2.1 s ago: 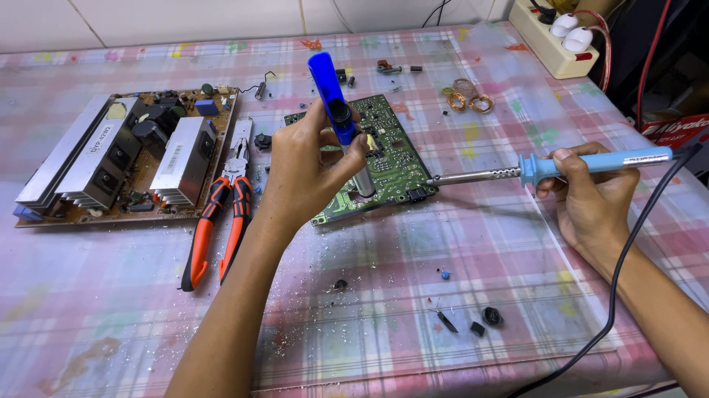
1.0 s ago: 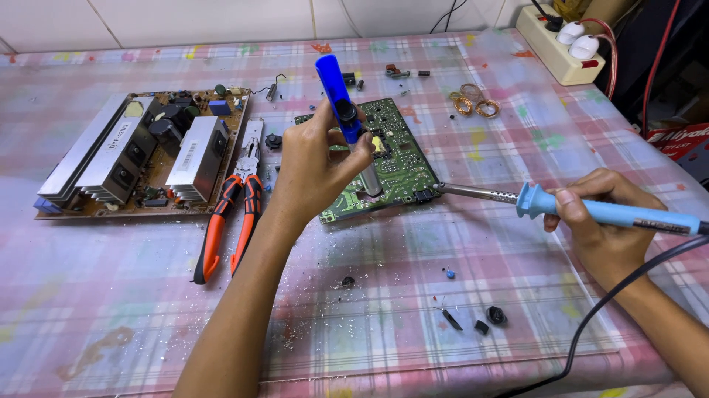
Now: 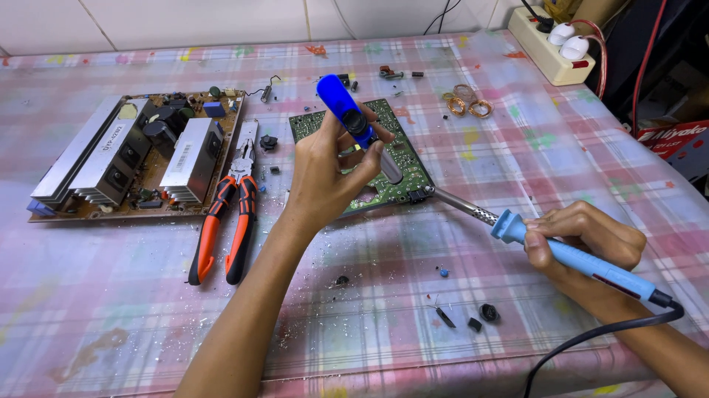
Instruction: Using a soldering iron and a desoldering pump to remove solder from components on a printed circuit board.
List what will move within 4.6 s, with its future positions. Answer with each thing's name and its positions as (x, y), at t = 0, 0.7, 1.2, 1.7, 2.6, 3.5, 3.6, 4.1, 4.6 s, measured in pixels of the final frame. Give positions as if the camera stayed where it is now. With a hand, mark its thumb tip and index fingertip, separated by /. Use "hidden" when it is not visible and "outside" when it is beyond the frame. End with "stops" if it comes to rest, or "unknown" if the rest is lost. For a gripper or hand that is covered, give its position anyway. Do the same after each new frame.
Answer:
blue desoldering pump: (359, 128) (359, 127) (339, 119) (364, 132) stops
light blue soldering iron: (526, 235) (545, 179) (536, 134) (526, 148) (522, 149) stops
left hand: (378, 145)/(371, 122) (380, 145)/(371, 122) (363, 129)/(339, 103) (388, 147)/(369, 118) stops
right hand: (531, 228)/(539, 237) (558, 178)/(562, 171) (556, 108)/(549, 124) (538, 123)/(531, 135) (530, 124)/(531, 140) (530, 126)/(533, 141) (531, 127)/(532, 142) (527, 124)/(526, 139) (525, 123)/(522, 128)

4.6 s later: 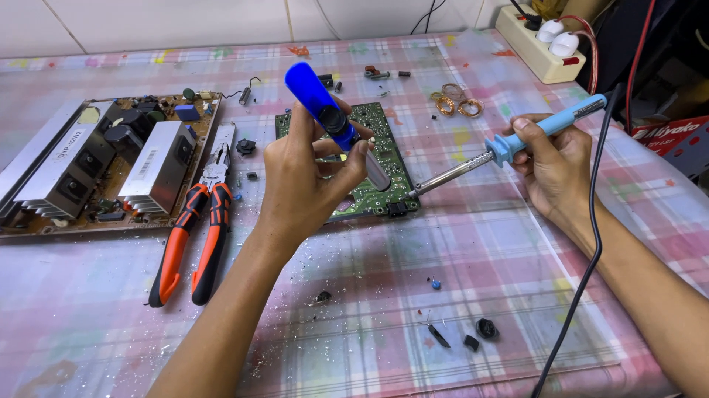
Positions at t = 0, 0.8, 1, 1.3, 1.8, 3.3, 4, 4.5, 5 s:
blue desoldering pump: (339, 127) (336, 127) (337, 128) (343, 130) (338, 128) (358, 139) (360, 140) (371, 149) (356, 140)
light blue soldering iron: (513, 144) (509, 138) (510, 140) (507, 142) (512, 143) (516, 146) (519, 143) stops
left hand: (365, 146)/(345, 114) (361, 143)/(341, 110) (362, 143)/(343, 112) (370, 145)/(348, 116) (364, 143)/(344, 112) (385, 161)/(363, 124) (386, 161)/(367, 125) (395, 173)/(379, 142) (384, 165)/(367, 126)
right hand: (517, 121)/(514, 127) (516, 124)/(517, 123) (517, 125)/(517, 128) (509, 125)/(516, 128) (516, 122)/(522, 128) (518, 126)/(523, 136) (531, 118)/(535, 133) (540, 116)/(547, 126) (538, 117)/(542, 127)

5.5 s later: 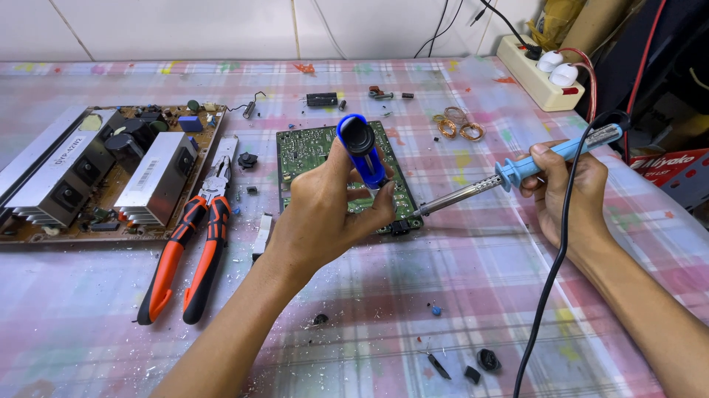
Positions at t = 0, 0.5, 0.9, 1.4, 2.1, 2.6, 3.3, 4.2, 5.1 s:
blue desoldering pump: (366, 160) (370, 160) (373, 159) (373, 159) (373, 158) (368, 153) (366, 153) (327, 126) (275, 133)
light blue soldering iron: (521, 169) (519, 170) (515, 175) (517, 173) (513, 175) (514, 176) (514, 176) (514, 173) (507, 173)
left hand: (389, 191)/(374, 151) (389, 191)/(377, 147) (390, 189)/(376, 142) (390, 191)/(373, 158) (389, 189)/(378, 153) (388, 185)/(372, 145) (387, 186)/(370, 137) (353, 161)/(332, 124) (297, 151)/(272, 135)
right hand: (536, 146)/(539, 155) (532, 148)/(535, 159) (521, 152)/(525, 164) (526, 151)/(529, 158) (519, 155)/(524, 163) (521, 155)/(522, 164) (520, 154)/(522, 164) (523, 152)/(525, 163) (522, 150)/(522, 158)

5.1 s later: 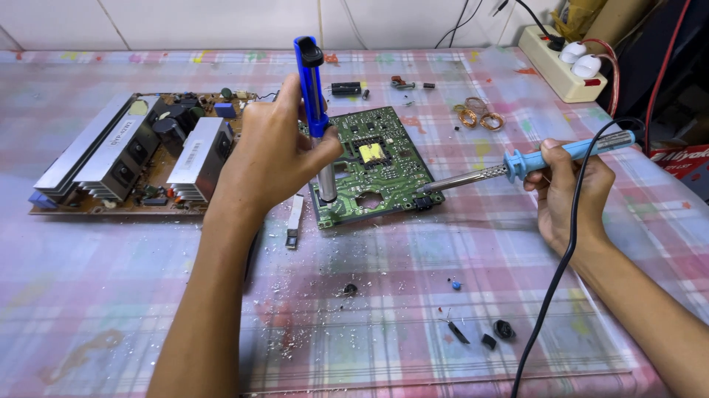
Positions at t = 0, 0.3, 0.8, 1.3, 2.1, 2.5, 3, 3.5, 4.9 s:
blue desoldering pump: (317, 119) (316, 125) (320, 122) (322, 128) (323, 129) (321, 128) (320, 127) (255, 103) (319, 119)
light blue soldering iron: (530, 163) (488, 167) (466, 181) (468, 184) (465, 185) (463, 201) (462, 197) (470, 190) (472, 187)
left hand: (336, 136)/(315, 121) (331, 136)/(311, 125) (335, 136)/(321, 109) (337, 136)/(316, 120) (339, 137)/(318, 122) (335, 136)/(317, 122) (336, 138)/(318, 124) (248, 76)/(254, 71) (341, 147)/(323, 108)
right hand: (546, 140)/(545, 148) (500, 145)/(504, 158) (482, 161)/(492, 172) (484, 162)/(494, 170) (480, 163)/(491, 173) (476, 182)/(490, 190) (476, 176)/(490, 191) (480, 169)/(492, 186) (484, 169)/(493, 180)

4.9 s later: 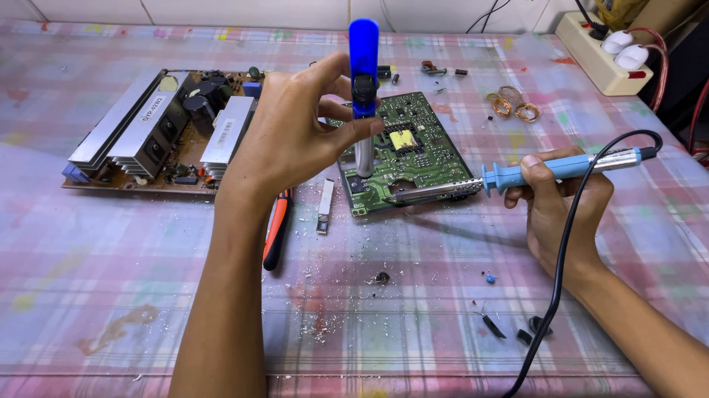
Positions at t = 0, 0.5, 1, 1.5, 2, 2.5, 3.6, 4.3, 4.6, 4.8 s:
blue desoldering pump: (363, 99) (364, 112) (366, 115) (357, 117) (357, 119) (358, 118) (334, 110) stops
light blue soldering iron: (511, 177) (522, 170) (520, 173) (512, 182) (509, 178) (506, 165) (505, 198) (479, 254) stops
left hand: (384, 129)/(368, 87) (383, 137)/(371, 98) (387, 141)/(375, 99) (374, 143)/(357, 121) (374, 145)/(365, 111) (380, 145)/(376, 104) (352, 122)/(342, 88) (352, 126)/(337, 98) stops
right hand: (526, 158)/(533, 170) (541, 149)/(542, 162) (538, 150)/(546, 165) (527, 162)/(537, 174) (524, 156)/(535, 175) (520, 140)/(520, 158) (514, 190)/(514, 186) (480, 267)/(491, 245) (481, 273)/(490, 258) (480, 275)/(493, 256)

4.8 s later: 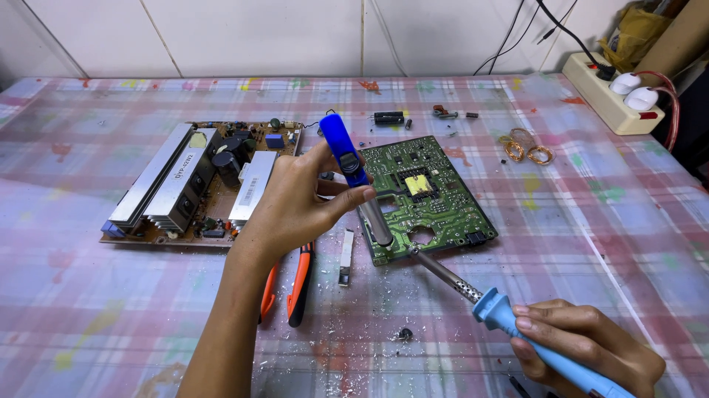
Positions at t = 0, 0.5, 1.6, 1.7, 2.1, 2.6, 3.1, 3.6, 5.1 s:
blue desoldering pump: (356, 177) (356, 178) (355, 173) (356, 173) (354, 173) (355, 175) (357, 174) (356, 174) (418, 190)
light blue soldering iron: (507, 320) (505, 319) (530, 253) (528, 239) (505, 179) (482, 157) (514, 196) (519, 207) (538, 190)
green circuit board: (421, 198) (421, 198) (421, 198) (421, 198) (421, 198) (421, 198) (421, 198) (421, 198) (410, 187)
left hand: (375, 193)/(361, 164) (375, 191)/(361, 163) (375, 187)/(362, 155) (374, 186)/(358, 160) (371, 186)/(356, 160) (371, 181)/(358, 158) (374, 188)/(362, 157) (375, 189)/(359, 163) (426, 221)/(410, 194)
right hand: (508, 338)/(520, 320) (506, 335)/(514, 314) (546, 237)/(552, 256) (542, 220)/(549, 238) (505, 157)/(510, 176) (477, 141)/(482, 147) (520, 183)/(518, 182) (532, 196)/(527, 194) (545, 178)/(550, 182)

